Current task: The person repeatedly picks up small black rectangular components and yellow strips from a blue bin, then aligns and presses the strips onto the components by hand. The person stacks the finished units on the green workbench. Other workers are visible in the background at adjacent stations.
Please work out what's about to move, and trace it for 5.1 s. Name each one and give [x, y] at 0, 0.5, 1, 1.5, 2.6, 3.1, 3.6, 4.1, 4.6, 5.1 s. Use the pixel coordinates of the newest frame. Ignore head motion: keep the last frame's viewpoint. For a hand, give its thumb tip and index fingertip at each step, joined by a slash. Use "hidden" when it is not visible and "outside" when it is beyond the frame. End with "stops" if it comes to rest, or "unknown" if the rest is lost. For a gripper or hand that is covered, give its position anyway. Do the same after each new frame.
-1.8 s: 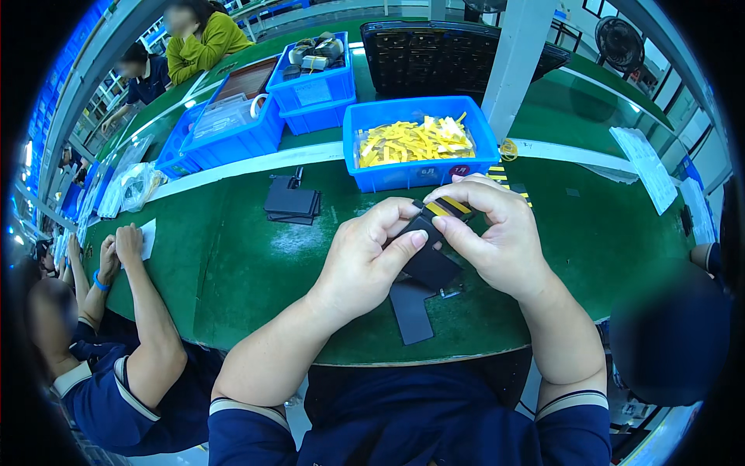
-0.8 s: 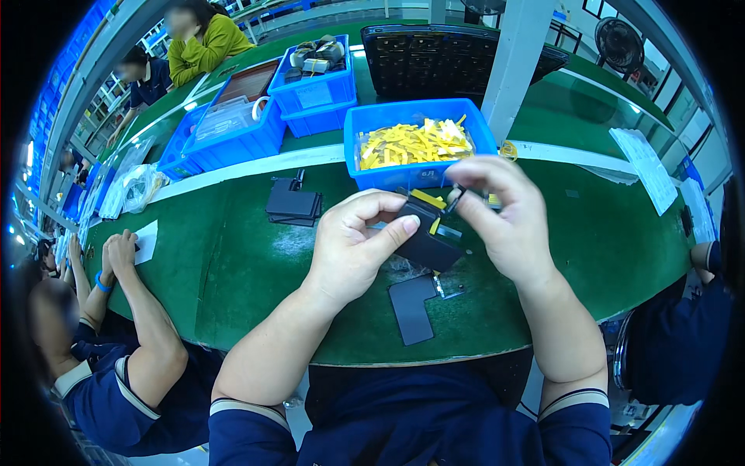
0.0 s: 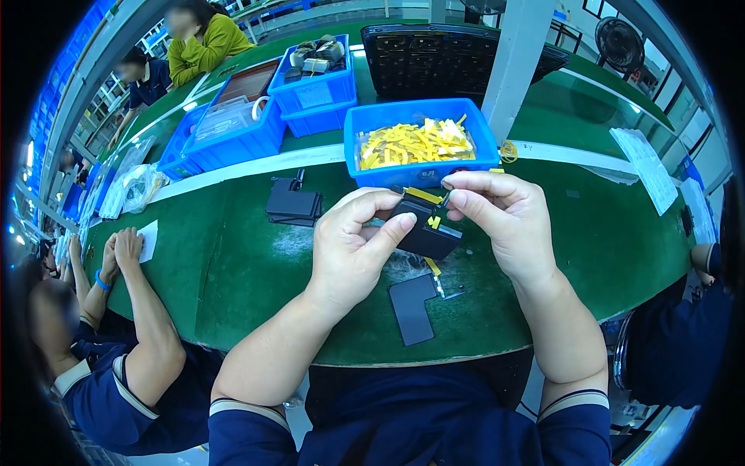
black L-shaped battery: [423, 230] [423, 229] [428, 240] [429, 247] [432, 241] [429, 253] [427, 251] [293, 200] stops
short sheet of yellow and black adhesive strips: hidden hidden hidden hidden hidden hidden hidden [442, 200] [427, 208] [445, 188]
left hand: [408, 221]/[401, 200] [409, 221]/[402, 201] [415, 227]/[415, 211] [417, 229]/[420, 216] [424, 238]/[416, 221] [420, 242]/[423, 231] [420, 242]/[418, 226] [271, 172]/[254, 157] [408, 221]/[408, 201] [428, 341]/[413, 283]
right hand: [455, 195]/[445, 181] [457, 196]/[449, 193] [458, 207]/[459, 205] [454, 216]/[443, 200] [443, 229]/[446, 212] [452, 223]/[437, 210] [447, 206]/[444, 201] [442, 206]/[443, 198] [436, 207]/[433, 203] [450, 196]/[441, 187]

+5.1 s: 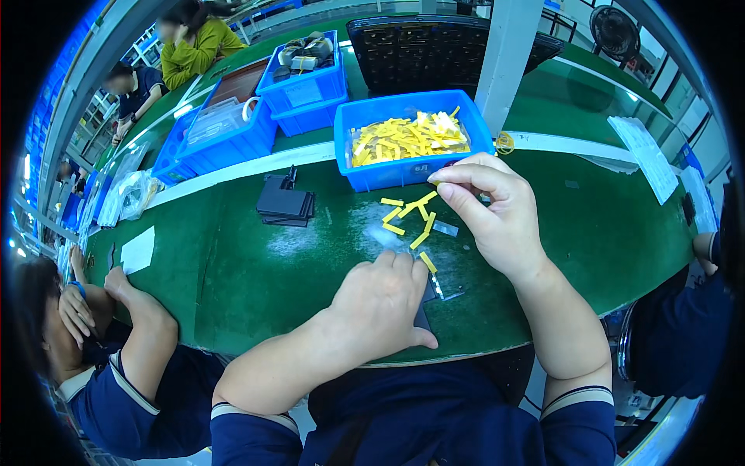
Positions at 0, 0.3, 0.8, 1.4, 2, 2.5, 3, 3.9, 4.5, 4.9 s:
black L-shaped battery: [423, 309] [419, 301] [421, 252] [420, 253] [419, 246] [400, 255] [390, 231] [407, 226] [420, 237] [426, 236]
short sheet of yellow and black adhesive strips: [440, 183] [446, 182] [427, 203] [427, 207] [438, 211] [440, 223] hidden hidden hidden hidden
left hand: [427, 338]/[410, 280] [432, 294]/[412, 268] [422, 238]/[417, 224] [422, 238]/[416, 222] [414, 230]/[412, 217] [409, 233]/[411, 226] [386, 203]/[389, 196] [418, 230]/[411, 208] [421, 233]/[414, 214] [416, 228]/[409, 210]
right hand: [445, 191]/[436, 181] [449, 189]/[445, 177] [436, 214]/[433, 202] [437, 213]/[438, 206] [439, 222]/[433, 205] [444, 223]/[450, 214] [456, 219]/[459, 222] [434, 223]/[438, 210] [430, 225]/[438, 210] [431, 226]/[441, 183]

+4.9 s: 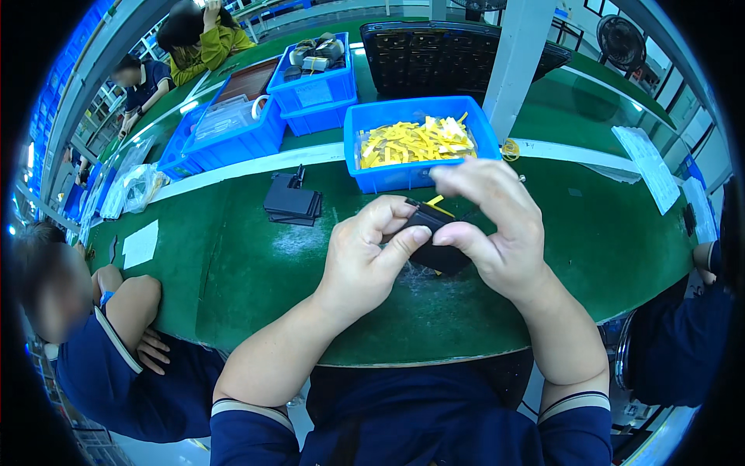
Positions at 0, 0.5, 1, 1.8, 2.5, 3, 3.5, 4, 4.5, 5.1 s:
black L-shaped battery: [433, 239] [425, 229] [425, 230] [428, 251] [428, 243] [430, 245] [289, 193] stops
left hand: [421, 231]/[415, 213] [414, 222]/[410, 197] [412, 222]/[404, 199] [414, 227]/[416, 208] [420, 236]/[415, 212] [430, 255]/[426, 231] [271, 168]/[257, 161] [360, 205]/[358, 176] [454, 347]/[472, 333] [512, 348]/[527, 321]
right hand: [437, 229]/[448, 188] [461, 193]/[455, 178] [460, 195]/[455, 188] [456, 217]/[438, 191] [450, 215]/[443, 198] [445, 215]/[444, 217] [451, 200]/[449, 187] [472, 199]/[463, 174] [648, 215]/[649, 215] [679, 228]/[683, 226]

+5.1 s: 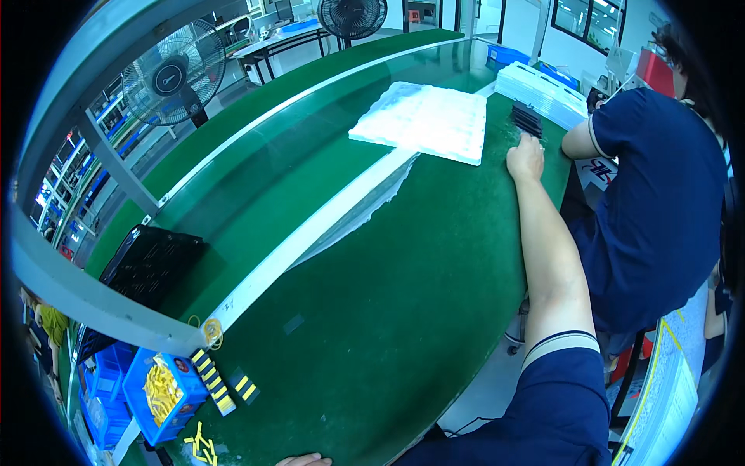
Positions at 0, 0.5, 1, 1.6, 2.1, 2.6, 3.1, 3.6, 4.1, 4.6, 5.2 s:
stack of black L-shaped batteries: [526, 120] [525, 116] [524, 121] [391, 366] outside outside outside stops
long sheet of yellow and black adhesive strips: [213, 381] [213, 381] [213, 381] [213, 381] [213, 381] [213, 381] [236, 366] outside [186, 451] [170, 445] [168, 436]
left hand: outside outside outside/[329, 459] [318, 449]/[312, 440] outside/[230, 462] outside outside/[177, 465] outside/[160, 459] outside/[183, 459] [180, 463]/[167, 452] outside
right hand: [519, 146]/[522, 138] [528, 129]/[536, 105] [526, 138]/[533, 114] [427, 369]/[418, 339] outside outside [233, 365]/[247, 357] [191, 461]/[188, 459] [177, 444]/[172, 444] [174, 461]/[176, 450] [170, 445]/[162, 435]

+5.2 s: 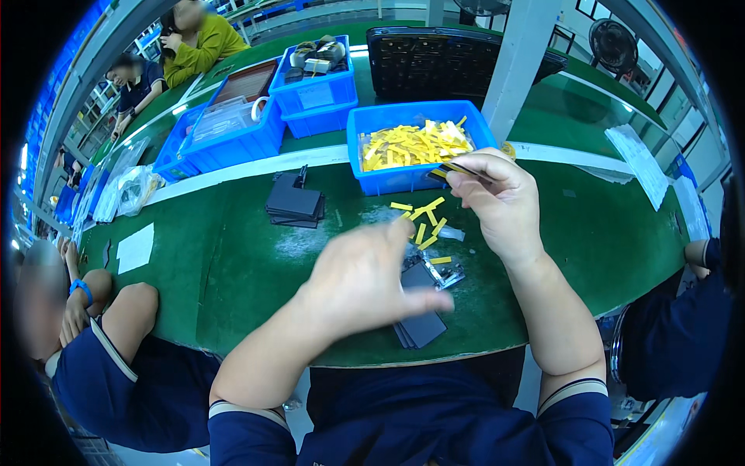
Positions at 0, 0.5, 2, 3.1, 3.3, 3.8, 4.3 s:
black L-shaped battery: [423, 312] [415, 254] [413, 246] [412, 229] [413, 231] [416, 239] [424, 243]
long sheet of yellow and black adhesive strips: [461, 172] [465, 198] [452, 241] [415, 171] [423, 166] [443, 189] [444, 185]
left hand: [431, 298]/[406, 232] [419, 235]/[413, 211] [413, 234]/[414, 215] [408, 219]/[402, 204] [415, 228]/[405, 210] [428, 246]/[420, 227] [430, 247]/[417, 227]
right hand: [449, 181]/[449, 166] [439, 208]/[440, 190] [443, 223]/[430, 198] [449, 219]/[444, 196] [433, 223]/[436, 201] [436, 239]/[442, 226] [429, 245]/[438, 209]

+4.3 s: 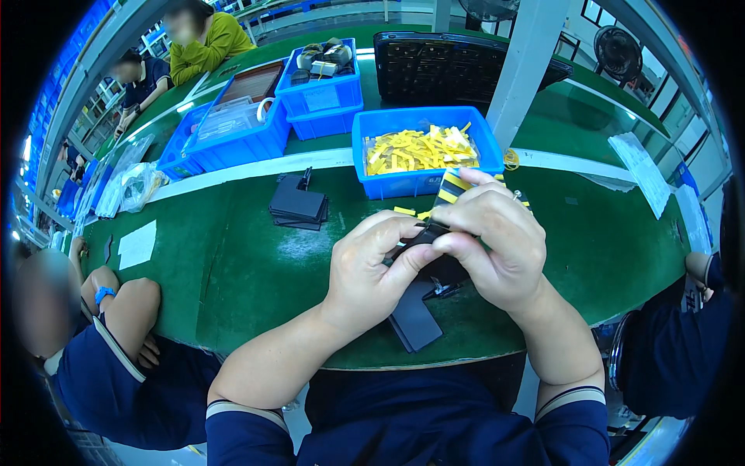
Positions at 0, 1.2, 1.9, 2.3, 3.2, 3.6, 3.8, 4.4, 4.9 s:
black L-shaped battery: [428, 248] [428, 235] [431, 250] [432, 252] [433, 281] [433, 277] [383, 246] [298, 194] [301, 196]
long sheet of yellow and black adhesive strips: [449, 191] [430, 188] [438, 203] [441, 199] [434, 212] [437, 210] [435, 209] [453, 178] [446, 207]
left hand: [433, 252]/[421, 232] [418, 230]/[407, 212] [419, 236]/[418, 230] [419, 237]/[417, 231] [439, 280]/[435, 258] [439, 277]/[434, 254] unknown
right hand: [432, 250]/[443, 215] [461, 203]/[462, 200] [455, 227]/[446, 205] [463, 213]/[452, 189] [462, 255]/[454, 245] [461, 250]/[455, 245] [461, 248]/[457, 243] [453, 198]/[455, 162] [437, 211]/[434, 191]

